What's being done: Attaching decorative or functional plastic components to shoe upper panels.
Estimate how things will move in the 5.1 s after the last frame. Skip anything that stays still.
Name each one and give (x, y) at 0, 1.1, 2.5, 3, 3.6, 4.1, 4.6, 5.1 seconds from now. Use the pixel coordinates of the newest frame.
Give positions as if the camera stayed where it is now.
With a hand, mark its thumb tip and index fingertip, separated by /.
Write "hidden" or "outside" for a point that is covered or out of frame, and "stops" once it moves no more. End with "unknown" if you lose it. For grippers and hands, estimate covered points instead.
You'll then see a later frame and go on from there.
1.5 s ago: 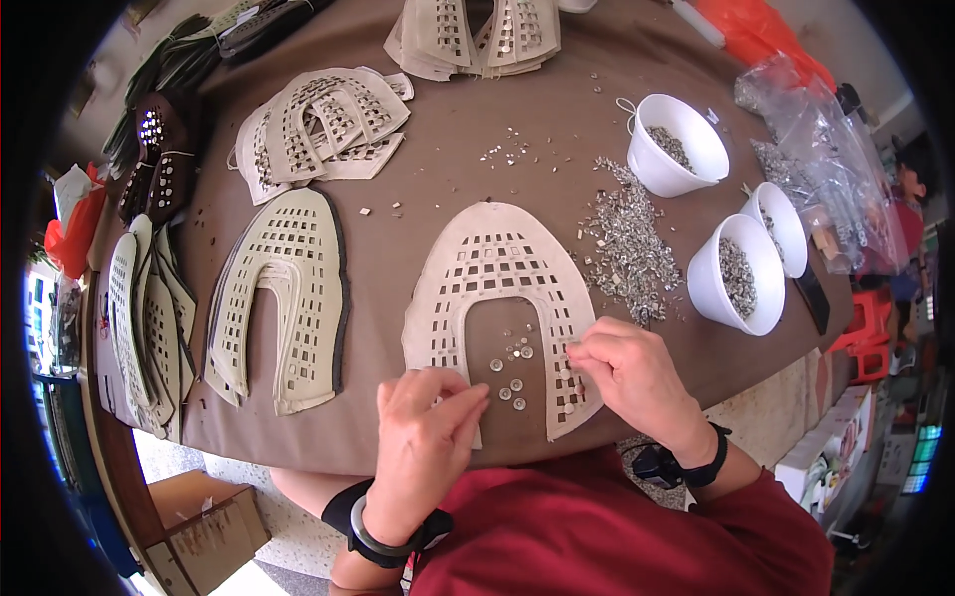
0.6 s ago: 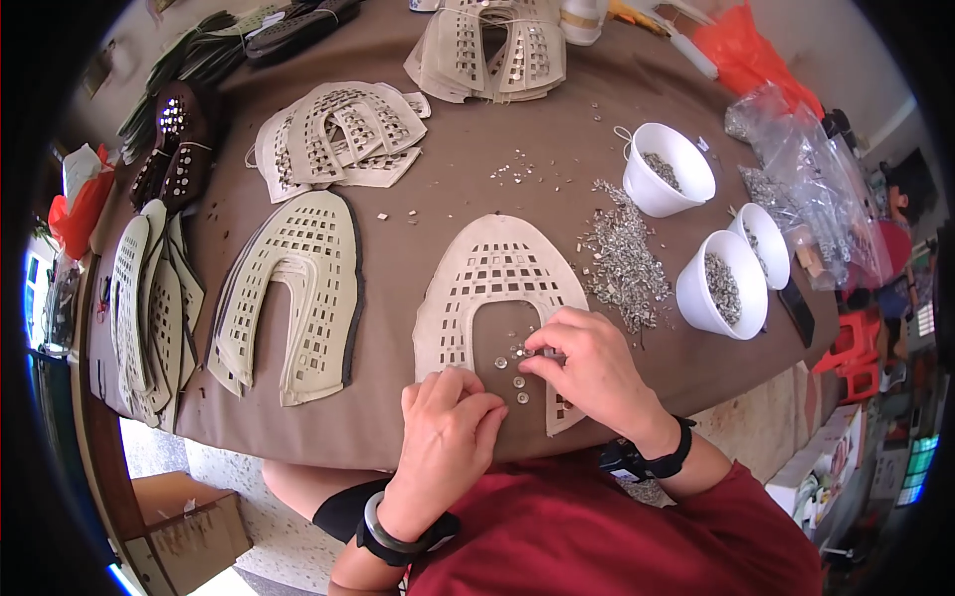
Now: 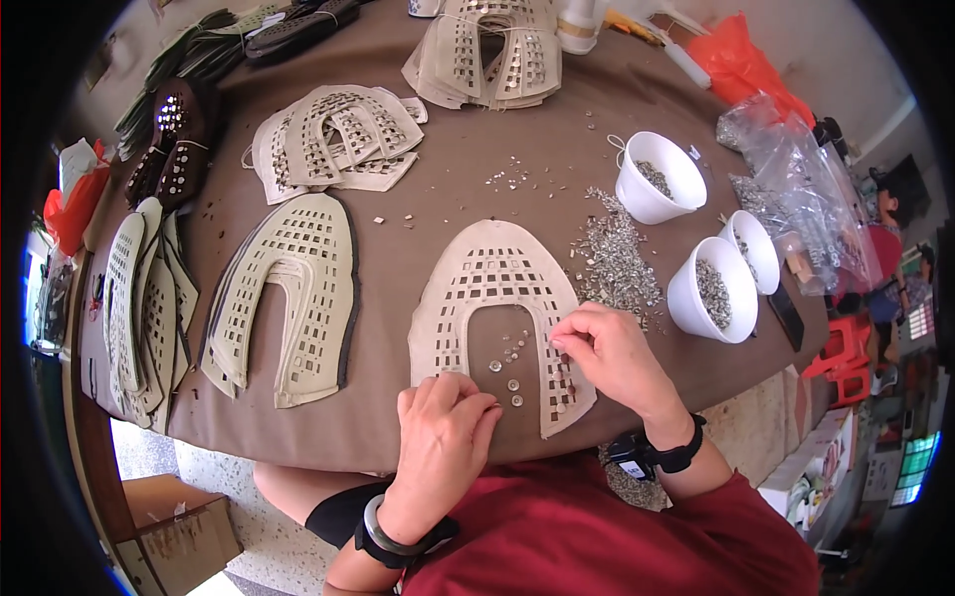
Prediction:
clear round plastic stud: (498, 402) (448, 423) (452, 411) hidden hidden hidden hidden hidden
clear round plastic stud: (516, 401) (516, 401) (516, 401) (475, 399) (444, 411) (447, 402) hidden hidden
clear round plastic stud: (513, 384) (513, 384) (513, 384) hidden hidden hidden hidden (514, 357)
left hand: (495, 414)/(492, 404) (444, 436)/(441, 419) (455, 441)/(454, 415) (477, 453)/(461, 430) (477, 460)/(458, 414) (469, 453)/(457, 418) (486, 389)/(498, 359) (493, 373)/(490, 360)
right hand: (559, 338)/(555, 335) (557, 338)/(565, 335) (525, 408)/(531, 396) (486, 395)/(486, 393) (448, 391)/(453, 386) (456, 388)/(460, 378) (515, 380)/(522, 368) (523, 366)/(524, 361)

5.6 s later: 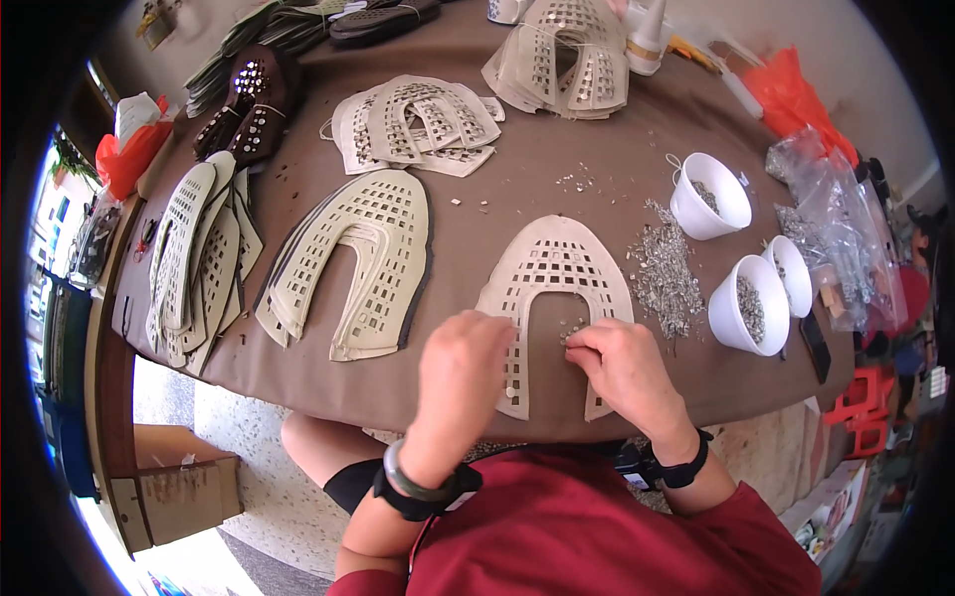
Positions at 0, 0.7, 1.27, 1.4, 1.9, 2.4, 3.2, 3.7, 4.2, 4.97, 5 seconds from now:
clear round plastic stud: (566, 344) (505, 356) (508, 353) hidden hidden hidden hidden hidden hidden hidden hidden
left hand: (508, 338)/(506, 329) (490, 342)/(487, 337) (496, 339)/(495, 340) (496, 341)/(492, 338) (493, 345)/(494, 336) (491, 347)/(496, 338) (480, 365)/(494, 344) (479, 377)/(496, 349) (476, 382)/(495, 346) (478, 373)/(490, 354) (477, 374)/(488, 354)
right hand: (571, 353)/(572, 345) (514, 361)/(513, 361) (515, 363)/(518, 360) (511, 366)/(517, 362) (526, 392)/(513, 366) (579, 340)/(569, 318) (737, 299)/(739, 304) (736, 311)/(734, 306) (744, 307)/(743, 301) (769, 283)/(771, 272) (768, 281)/(771, 271)

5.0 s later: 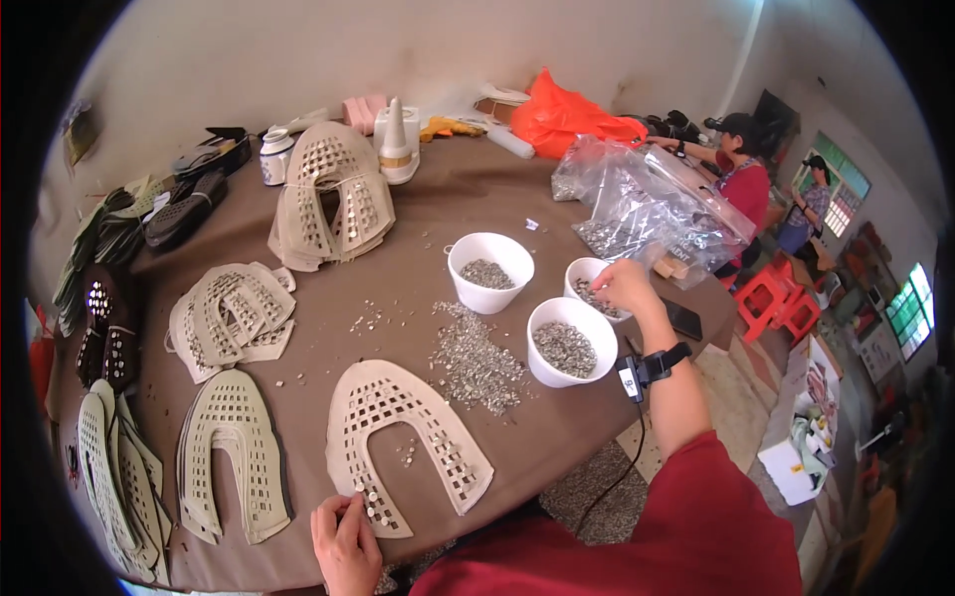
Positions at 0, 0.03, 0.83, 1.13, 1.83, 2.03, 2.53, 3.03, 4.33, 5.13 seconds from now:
clear round plastic stud: hidden hidden (485, 420) (475, 426) (375, 464) (375, 467) (373, 462) (375, 463) hidden hidden
left hand: (363, 513)/(364, 494) (363, 514)/(362, 495) (393, 522)/(375, 489) (384, 523)/(373, 498) (364, 490)/(361, 471) (364, 491)/(362, 472) (366, 499)/(368, 469) (367, 494)/(364, 465) (362, 495)/(354, 465) (368, 503)/(358, 490)
right hand: (598, 298)/(596, 287) (596, 297)/(595, 287) (491, 427)/(486, 419) (483, 430)/(479, 423) (378, 460)/(381, 457) (379, 463)/(382, 461) (380, 458)/(385, 456) (381, 466)/(371, 455) (392, 489)/(395, 484) (464, 443)/(459, 437)

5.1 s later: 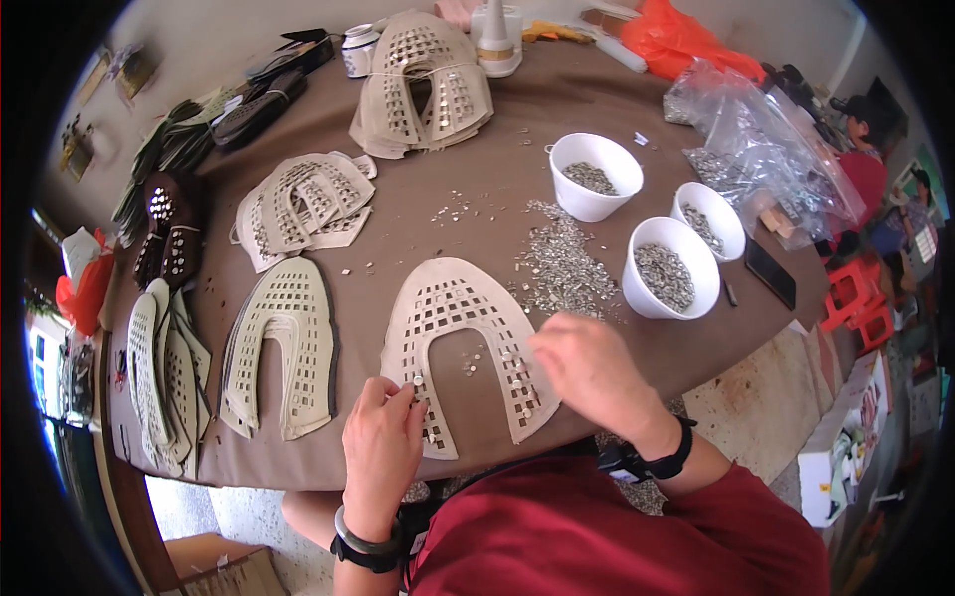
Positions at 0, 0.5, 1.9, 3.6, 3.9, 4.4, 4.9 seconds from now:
left hand: (420, 407)/(413, 392) (419, 404)/(409, 392) (453, 377)/(470, 345) (469, 369)/(471, 360) (468, 371)/(467, 367) (466, 384)/(464, 386) (447, 387)/(448, 384)
right hand: (539, 360)/(535, 351) (558, 342)/(563, 337) (485, 322)/(480, 313) (484, 333)/(481, 323) (547, 318)/(547, 314) (558, 336)/(562, 334) (483, 313)/(484, 308)

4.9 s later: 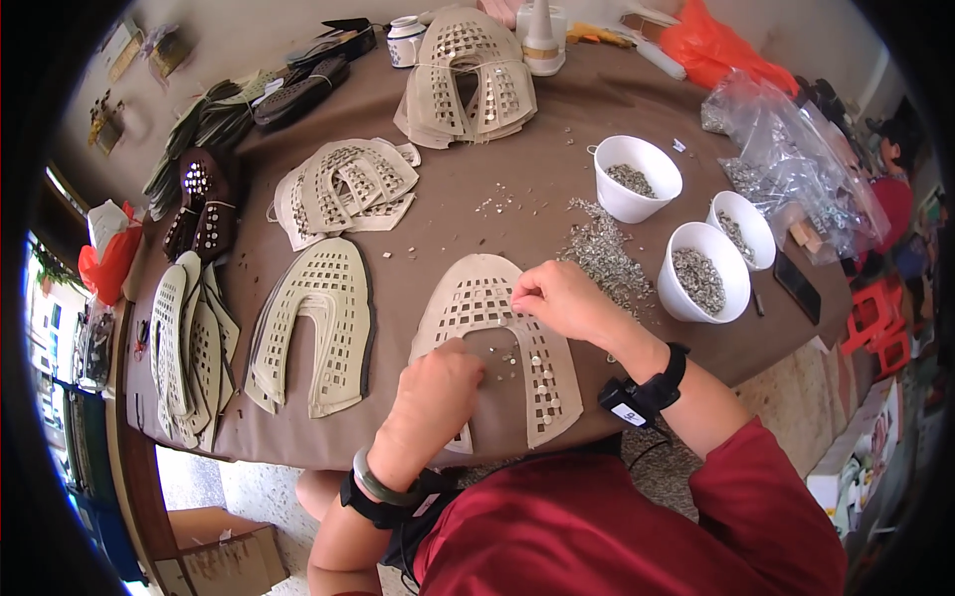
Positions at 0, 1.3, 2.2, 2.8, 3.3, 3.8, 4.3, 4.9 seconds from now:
left hand: (476, 375)/(477, 372) (500, 378)/(499, 368) (440, 431)/(438, 425) (434, 426)/(429, 418) (437, 431)/(436, 423) (438, 434)/(437, 425) (459, 451)/(451, 443) (454, 454)/(450, 435)
right hand: (516, 304)/(517, 300) (525, 357)/(522, 349) (518, 368)/(522, 365) (518, 368)/(518, 367) (516, 369)/(518, 367) (518, 368)/(520, 366) (460, 408)/(461, 404) (474, 426)/(460, 419)

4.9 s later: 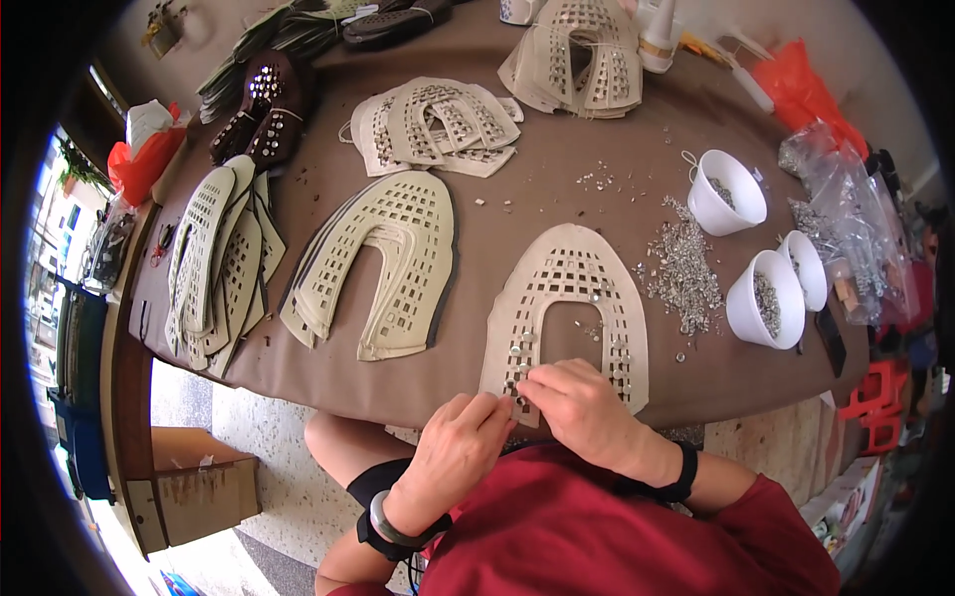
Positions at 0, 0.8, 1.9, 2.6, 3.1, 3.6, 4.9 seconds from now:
left hand: (507, 426)/(509, 405) (522, 399)/(524, 387) (500, 356)/(500, 348) (505, 372)/(509, 363) (512, 363)/(509, 354) (512, 366)/(514, 337) (484, 383)/(516, 343)
right hand: (536, 400)/(525, 390) (608, 337)/(604, 333) (590, 336)/(595, 337) (528, 349)/(530, 348) (538, 347)/(537, 343) (539, 342)/(549, 334) (608, 334)/(616, 330)

